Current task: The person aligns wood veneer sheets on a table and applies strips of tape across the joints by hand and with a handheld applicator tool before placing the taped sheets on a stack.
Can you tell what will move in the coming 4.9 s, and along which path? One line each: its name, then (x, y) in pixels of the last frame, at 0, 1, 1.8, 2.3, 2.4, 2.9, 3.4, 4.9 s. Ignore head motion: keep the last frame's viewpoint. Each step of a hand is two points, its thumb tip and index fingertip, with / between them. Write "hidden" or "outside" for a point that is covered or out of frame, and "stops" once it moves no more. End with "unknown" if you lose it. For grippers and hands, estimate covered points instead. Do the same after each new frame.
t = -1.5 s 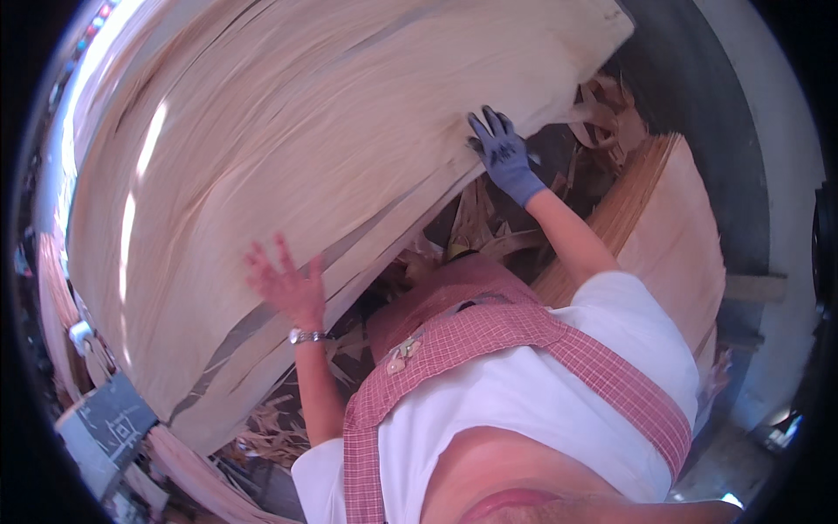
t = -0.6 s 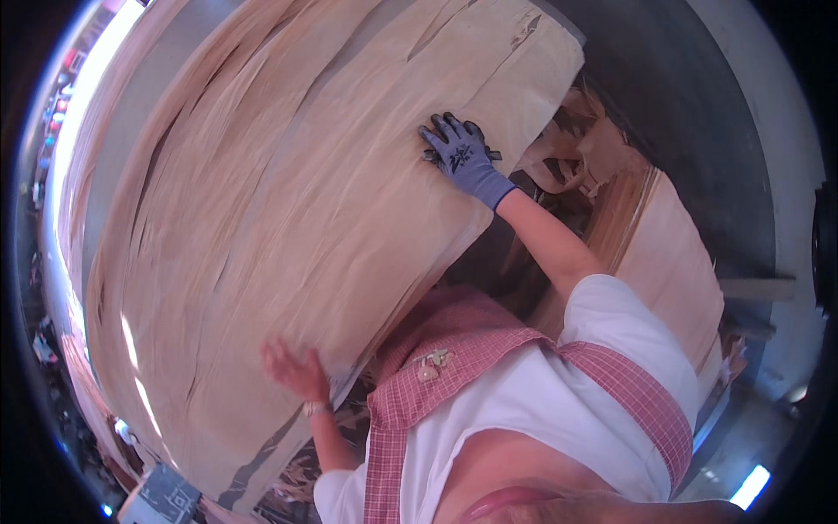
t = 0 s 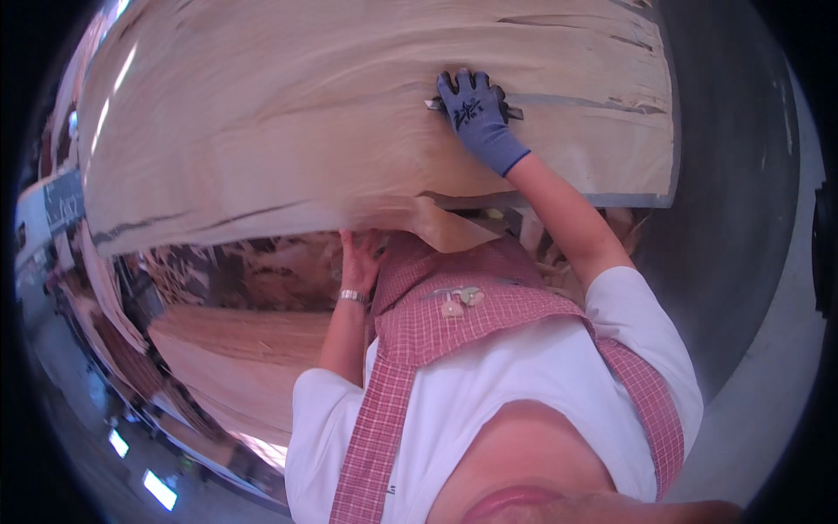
large split wood veneer sheet: (367, 105) (374, 100) (446, 86) (485, 76) (482, 65) outside outside (387, 18)
small metal cutter blade: (474, 109) (488, 99) (570, 100) (582, 63) (585, 48) outside outside outside
left hand: (345, 233)/(365, 224) (446, 225)/(446, 215) (534, 243)/(530, 240) (603, 160)/(571, 167) (607, 156)/(583, 158) (605, 87)/(586, 67) outside outside
right hand: (450, 103)/(446, 76) (468, 121)/(443, 102) (562, 123)/(539, 110) (572, 80)/(553, 65) (573, 73)/(557, 61) outside outside outside

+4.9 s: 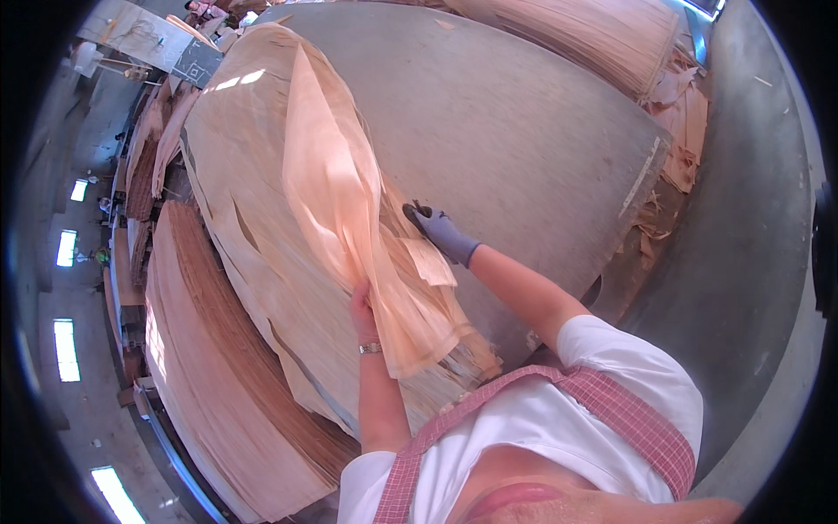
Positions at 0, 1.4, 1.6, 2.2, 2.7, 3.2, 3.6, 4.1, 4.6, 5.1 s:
large split wood veneer sheet: (308, 229) (334, 198) (341, 185) (365, 158) (378, 154) (414, 147) (412, 135) (366, 157) (377, 151) (403, 193)
small metal cutter blade: (419, 208) (426, 81) (452, 25) (495, 12) (544, 170) (616, 149) (617, 97) (483, 110) (510, 169) (541, 252)
left hand: (361, 280)/(377, 268) (450, 251)/(462, 238) (483, 230)/(495, 221) (531, 212)/(531, 206) (502, 230)/(499, 220) (586, 238)/(560, 182) (535, 151)/(520, 123) (384, 89)/(378, 86) (475, 77)/(475, 84) (442, 251)/(416, 251)
right hand: (402, 214)/(412, 222) (416, 101)/(428, 102) (447, 46)/(458, 42) (499, 19)/(502, 9) (544, 178)/(551, 147) (599, 157)/(615, 159) (592, 102)/(589, 108) (466, 125)/(482, 106) (496, 246)/(499, 235) (528, 265)/(522, 274)

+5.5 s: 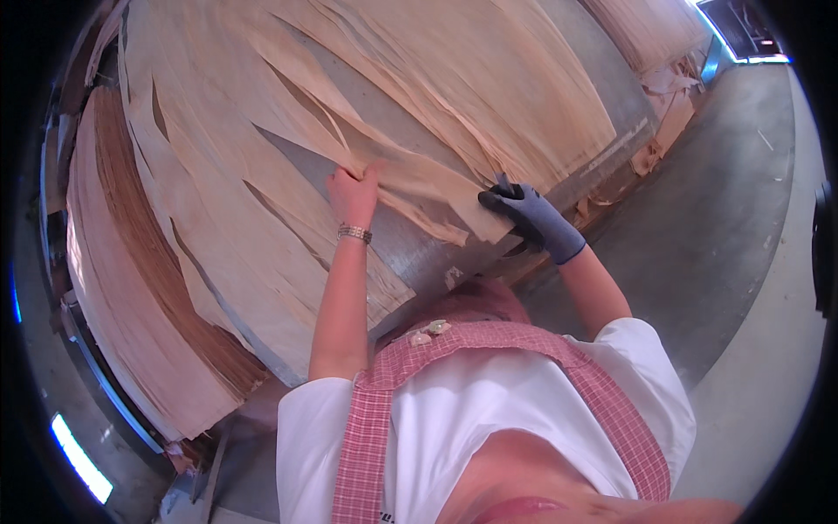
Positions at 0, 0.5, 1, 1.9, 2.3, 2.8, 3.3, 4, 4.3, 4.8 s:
large split wood veneer sheet: (314, 111) (304, 117) (317, 83) (337, 89) (295, 90) stops
small metal cutter blade: (504, 185) (493, 155) (485, 189) (493, 144) (431, 215) (487, 174) (504, 177) (580, 312) (625, 474) hidden
left hand: (371, 166)/(348, 169) (380, 223)/(360, 204) (379, 149)/(361, 127) (391, 147)/(365, 111) (342, 186)/(310, 162) (370, 198)/(341, 169) (372, 192)/(343, 165) (535, 201)/(524, 189) (692, 507)/(725, 491) (649, 522)/(651, 513)
right hand: (485, 195)/(482, 201) (482, 171)/(496, 155) (476, 200)/(492, 189) (497, 149)/(500, 119) (437, 211)/(430, 182) (492, 174)/(505, 147) (503, 177)/(513, 152) (573, 318)/(578, 316) (629, 468)/(640, 468) unknown

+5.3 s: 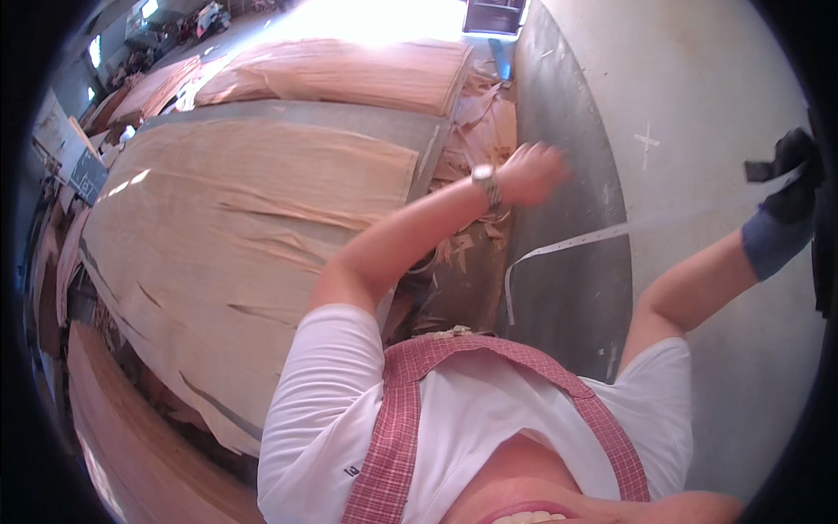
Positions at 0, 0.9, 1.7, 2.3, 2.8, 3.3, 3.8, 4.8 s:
long white tape strip: (622, 229) (537, 250) (457, 203) (439, 221) (406, 371) (372, 361) (411, 309) (345, 303)
small metal cutter blade: (759, 172) (557, 184) hidden hidden hidden (394, 339) (349, 323) (278, 293)
left hand: (554, 181)/(567, 168) (545, 170)/(535, 179) (431, 268)/(433, 277) (414, 257)/(400, 262) outside (355, 376)/(349, 382) (329, 377)/(319, 374) (311, 318)/(297, 308)

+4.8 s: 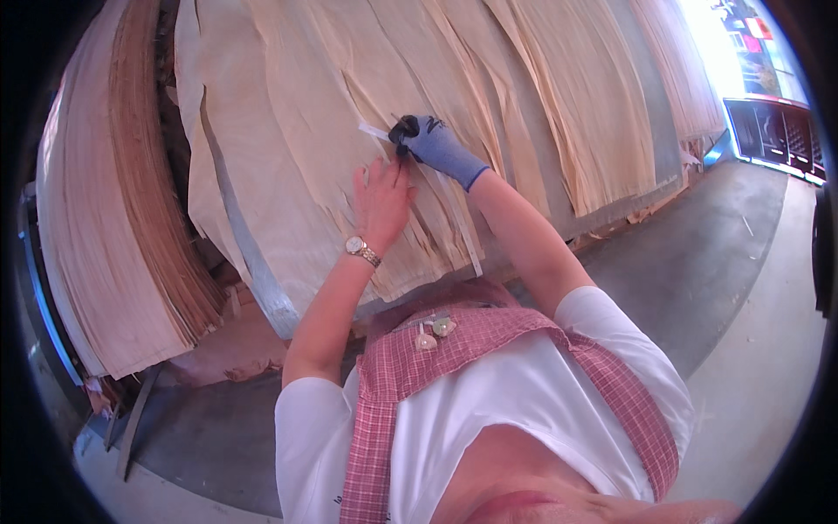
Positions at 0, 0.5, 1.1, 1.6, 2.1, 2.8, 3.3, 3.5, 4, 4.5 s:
long white tape strip: (461, 223) (464, 228) (531, 166) (487, 192) (482, 190) (537, 236) (467, 200) (484, 237) (413, 231) (378, 274)
small metal cutter blade: (398, 122) (398, 128) (542, 71) (445, 78) (449, 75) (564, 237) (479, 208) (501, 232) (434, 219) (394, 264)
left hand: (408, 189)/(405, 162) (389, 159)/(377, 133) (386, 154)/(381, 134) (419, 117)/(413, 86) (418, 118)/(425, 91) (410, 115)/(419, 84) (455, 212)/(468, 187) (459, 210)/(469, 188) (360, 237)/(342, 236) (358, 241)/(351, 248)
right hand: (395, 135)/(398, 137) (390, 142)/(403, 138) (530, 84)/(519, 86) (435, 96)/(436, 100) (436, 92)/(438, 96) (562, 242)/(549, 245) (474, 211)/(474, 213) (495, 250)/(498, 248) (421, 249)/(414, 244) (393, 278)/(391, 279)

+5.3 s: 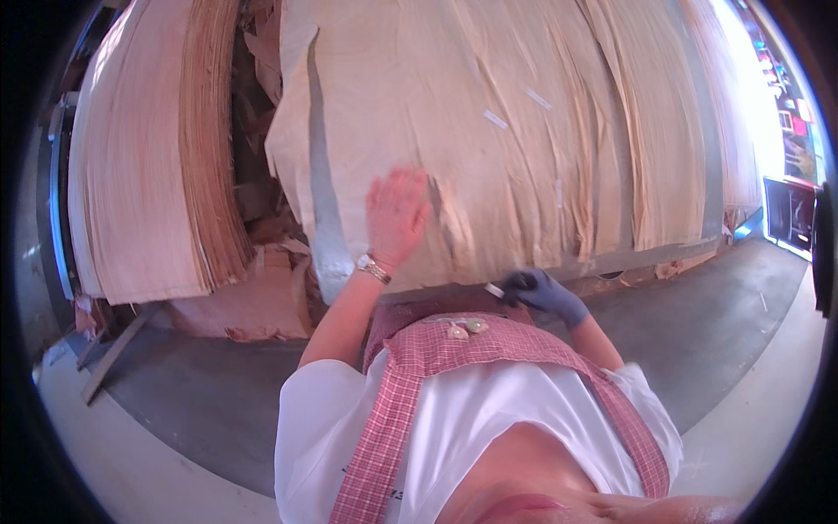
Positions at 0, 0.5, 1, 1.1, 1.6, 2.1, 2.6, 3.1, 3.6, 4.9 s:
large split wood veneer sheet: (478, 111) (477, 109) (443, 98) stops
long white tape strip: (495, 291) (453, 309) (367, 221) (379, 211) (374, 218) (297, 70) outside outside outside outside
small metal cutter blade: hidden hidden (346, 102) (350, 107) (358, 105) (319, 84) outside outside outside outside
left hand: (425, 207)/(419, 174) (316, 168)/(299, 153) (331, 167)/(303, 117) (333, 170)/(317, 121) (321, 143)/(337, 119) (321, 147)/(345, 125) outside outside outside outside
right hand: (508, 295)/(501, 289) (471, 324)/(468, 312) (331, 118)/(335, 120) (339, 120)/(344, 124) (346, 121)/(354, 123) (318, 94)/(324, 70) outside outside outside outside

